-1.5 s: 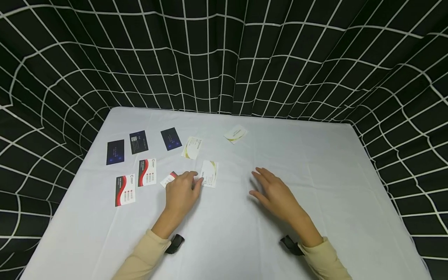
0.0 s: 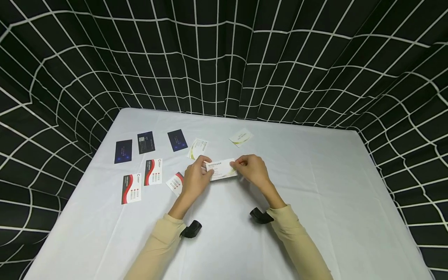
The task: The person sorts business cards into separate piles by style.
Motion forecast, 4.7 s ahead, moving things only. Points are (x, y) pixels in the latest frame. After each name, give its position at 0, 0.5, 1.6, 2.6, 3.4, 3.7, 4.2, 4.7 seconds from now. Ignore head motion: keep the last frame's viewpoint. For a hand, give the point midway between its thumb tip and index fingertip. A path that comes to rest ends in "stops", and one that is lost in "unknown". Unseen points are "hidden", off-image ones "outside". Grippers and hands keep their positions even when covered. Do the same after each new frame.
white business card with green-gold swoosh: (242, 138) (242, 138) (242, 138) (244, 137) (242, 137) (231, 152) (225, 166) (227, 168)
left hand: (216, 167) (222, 162) (219, 168) (240, 137) (243, 136) (232, 146) (224, 159) (224, 162)
right hand: (237, 166) (242, 169) (240, 170) (249, 137) (253, 133) (245, 150) (240, 166) (241, 168)

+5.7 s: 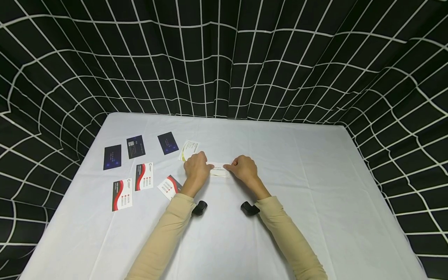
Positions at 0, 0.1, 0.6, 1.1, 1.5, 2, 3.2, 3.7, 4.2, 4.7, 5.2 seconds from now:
white business card with green-gold swoosh: (189, 149) (189, 149) (189, 149) (187, 149) (188, 149) (202, 153) (217, 170) (219, 171) (214, 169) stops
left hand: (214, 164) (214, 164) (201, 156) (191, 158) (191, 155) (199, 152) (213, 164) (213, 166) (195, 169) (181, 180) (180, 180)
right hand: (233, 170) (233, 170) (221, 159) (196, 150) (200, 144) (219, 151) (233, 172) (235, 173) (209, 177) (182, 196) (184, 195)

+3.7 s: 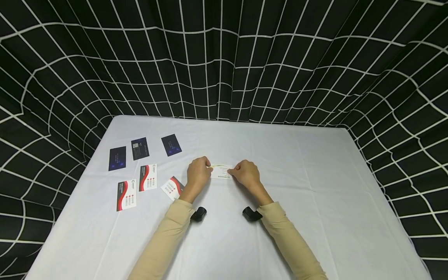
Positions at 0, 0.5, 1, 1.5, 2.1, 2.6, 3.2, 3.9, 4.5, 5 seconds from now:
red, black and white business card: (174, 187) (174, 187) (174, 193) (175, 189) (202, 181) (241, 176) (251, 172) stops
left hand: (216, 168) (197, 170) (184, 181) (183, 181) (200, 176) (235, 170) (246, 168) (247, 172) (247, 167) (189, 164)
right hand: (237, 175) (211, 178) (184, 196) (186, 195) (219, 178) (255, 172) (266, 169) (265, 170) (265, 171) (224, 168)

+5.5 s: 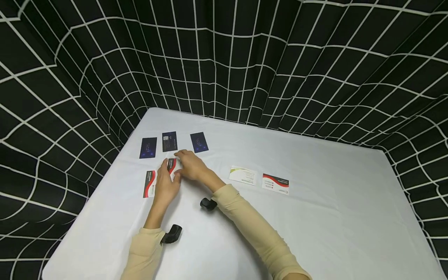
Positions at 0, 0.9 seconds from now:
red, black and white business card: (173, 166) (184, 166)
right hand: (180, 164) (194, 158)

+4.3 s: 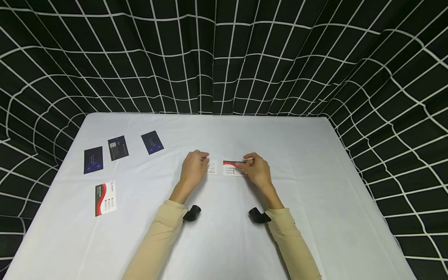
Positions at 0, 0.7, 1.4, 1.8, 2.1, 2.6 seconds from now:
red, black and white business card: (106, 198) (104, 194) (104, 195) (101, 190) (116, 183) (154, 170)
left hand: (212, 158) (99, 187) (88, 198) (91, 195) (107, 187) (142, 170)
right hand: (244, 161) (122, 180) (104, 185) (106, 177) (124, 170) (166, 161)

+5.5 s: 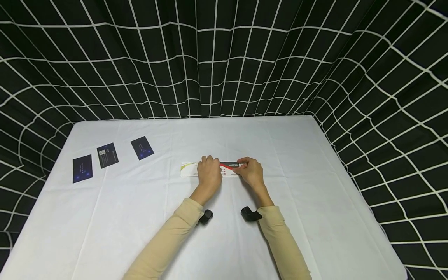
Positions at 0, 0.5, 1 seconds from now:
left hand: (223, 170) (224, 167) (199, 149)
right hand: (241, 166) (238, 169) (219, 161)

